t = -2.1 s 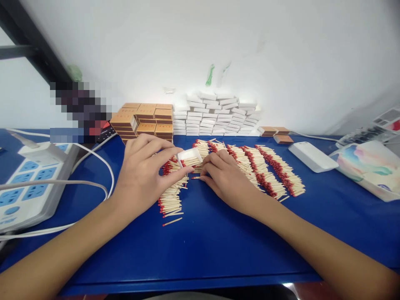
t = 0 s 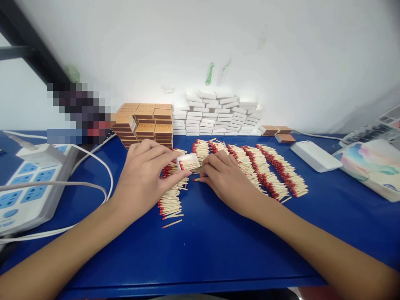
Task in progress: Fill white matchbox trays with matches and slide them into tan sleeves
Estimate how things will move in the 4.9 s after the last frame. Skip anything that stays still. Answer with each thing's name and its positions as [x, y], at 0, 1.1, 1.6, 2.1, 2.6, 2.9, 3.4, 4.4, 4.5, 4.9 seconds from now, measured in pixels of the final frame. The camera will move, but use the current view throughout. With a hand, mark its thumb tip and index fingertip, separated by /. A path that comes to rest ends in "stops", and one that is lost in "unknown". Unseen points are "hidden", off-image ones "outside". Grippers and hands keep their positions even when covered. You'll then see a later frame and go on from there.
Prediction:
white matchbox tray: [188, 162] [183, 155] [185, 158] [187, 162] [198, 177] [199, 178] [187, 158] [188, 163] stops
red-tipped match: hidden hidden hidden hidden hidden hidden [196, 173] [194, 179] [195, 180] [207, 172]
left hand: [188, 171]/[184, 154] [184, 165]/[178, 152] [186, 167]/[180, 154] [187, 171]/[181, 155] [201, 188]/[194, 172] [202, 188]/[196, 172] [187, 166]/[179, 152] [189, 172]/[183, 156] stops
right hand: [201, 176]/[202, 178] [208, 170]/[203, 173] [204, 174]/[197, 173] [207, 171]/[209, 175] [205, 171]/[206, 173] [204, 173]/[203, 174] [205, 175]/[199, 175] [200, 177]/[202, 179] [201, 176]/[204, 179] [215, 167]/[217, 173]

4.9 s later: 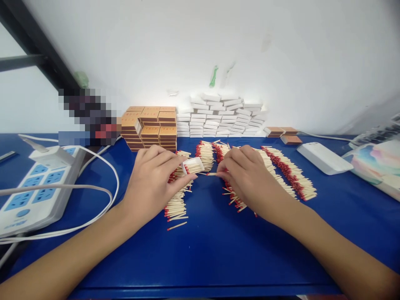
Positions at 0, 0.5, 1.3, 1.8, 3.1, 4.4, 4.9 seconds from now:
white matchbox tray: [194, 166] [205, 179] [194, 161] [194, 162] [196, 168] [198, 171] [198, 170]
red-tipped match: hidden hidden hidden hidden hidden [235, 215] [222, 202]
left hand: [194, 175]/[188, 159] [206, 191]/[201, 172] [194, 170]/[187, 155] [195, 171]/[188, 155] [195, 176]/[190, 160] [197, 180]/[191, 166] [197, 179]/[193, 164]
right hand: [219, 169]/[222, 175] [216, 175]/[212, 177] [209, 178]/[202, 173] [208, 177]/[210, 180] [212, 174]/[213, 179] [239, 211]/[236, 216] [221, 202]/[222, 207]

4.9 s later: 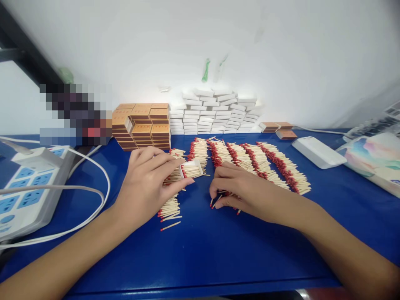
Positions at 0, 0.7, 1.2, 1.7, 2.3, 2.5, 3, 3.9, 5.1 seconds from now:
white matchbox tray: [191, 169] [198, 177] [196, 171] [190, 163] [190, 165] [191, 166] [190, 167] [192, 165] [188, 162]
red-tipped match: [216, 201] [199, 178] [197, 173] hidden hidden hidden hidden hidden hidden
red-tipped match: hidden hidden hidden [198, 177] [203, 179] [202, 180] [210, 168] hidden hidden
left hand: [191, 178]/[186, 163] [199, 190]/[193, 172] [196, 185]/[189, 166] [190, 175]/[184, 156] [190, 177]/[183, 158] [191, 178]/[184, 159] [190, 179]/[184, 162] [191, 177]/[185, 159] [187, 173]/[180, 156]
right hand: [216, 200]/[217, 205] [209, 175]/[210, 179] [212, 168]/[211, 170] [204, 176]/[206, 178] [209, 179]/[211, 181] [208, 178]/[212, 182] [215, 165]/[219, 170] [211, 166]/[208, 169] [206, 175]/[210, 178]

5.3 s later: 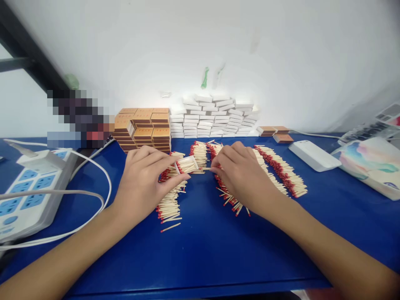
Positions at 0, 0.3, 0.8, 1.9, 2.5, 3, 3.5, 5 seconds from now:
white matchbox tray: [187, 165] [195, 175] [191, 166] [187, 163] [188, 164] [188, 164] [197, 178] [186, 160]
red-tipped match: [207, 168] [197, 172] hidden hidden hidden hidden hidden hidden
left hand: [186, 176]/[180, 159] [194, 186]/[188, 169] [190, 177]/[184, 161] [187, 173]/[182, 156] [187, 174]/[181, 156] [187, 175]/[180, 157] [196, 189]/[191, 172] [187, 171]/[180, 156]
right hand: [212, 165]/[215, 170] [208, 167]/[210, 171] [210, 164]/[205, 168] [202, 178]/[200, 181] [201, 181]/[193, 182] [201, 182]/[204, 185] [208, 172]/[209, 175] [207, 177]/[193, 172]

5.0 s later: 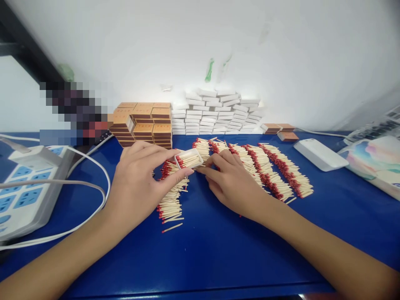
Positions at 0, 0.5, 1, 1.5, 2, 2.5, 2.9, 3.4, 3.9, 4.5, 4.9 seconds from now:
white matchbox tray: [189, 158] [189, 159] [190, 161] [188, 159] [187, 159] [188, 161] [188, 163] [200, 176] [199, 179] [200, 181] [193, 165]
left hand: [190, 170]/[182, 154] [190, 171]/[182, 155] [191, 172]/[183, 155] [188, 170]/[181, 155] [187, 170]/[178, 155] [187, 170]/[180, 155] [188, 173]/[180, 156] [200, 188]/[194, 170] [201, 190]/[194, 175] [202, 192]/[195, 177] [193, 176]/[186, 161]
right hand: [210, 176]/[195, 170] [208, 174]/[199, 171] [198, 175]/[199, 175] [199, 177]/[203, 177] [203, 174]/[207, 174] [204, 176]/[207, 175] [211, 168]/[214, 173] [208, 169]/[205, 171] [204, 179]/[199, 179] [201, 180]/[202, 186] [211, 166]/[207, 169]

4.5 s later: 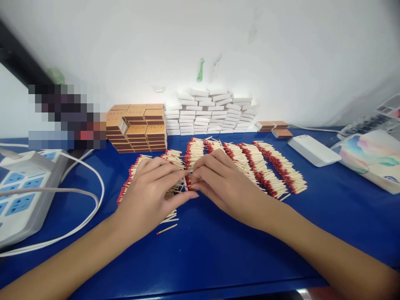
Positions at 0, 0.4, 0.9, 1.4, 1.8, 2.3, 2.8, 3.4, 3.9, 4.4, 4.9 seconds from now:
white matchbox tray: [194, 182] [186, 166] [182, 162] [183, 162] [184, 163] [184, 166] stops
red-tipped match: hidden hidden hidden hidden hidden hidden hidden [206, 178] [201, 182] stops
left hand: [196, 193]/[189, 178] [187, 177]/[180, 162] [183, 171]/[176, 156] [183, 172]/[176, 155] [183, 173]/[176, 156] [182, 177]/[177, 159] [184, 179]/[177, 165] stops
right hand: [195, 181]/[196, 186] [204, 166]/[200, 169] [200, 173]/[201, 176] [197, 174]/[200, 175] [199, 174]/[201, 176] [199, 177]/[200, 175] [204, 172]/[207, 177] [210, 172]/[202, 176] [202, 175]/[203, 179] [203, 176]/[201, 177] [205, 173]/[203, 176]

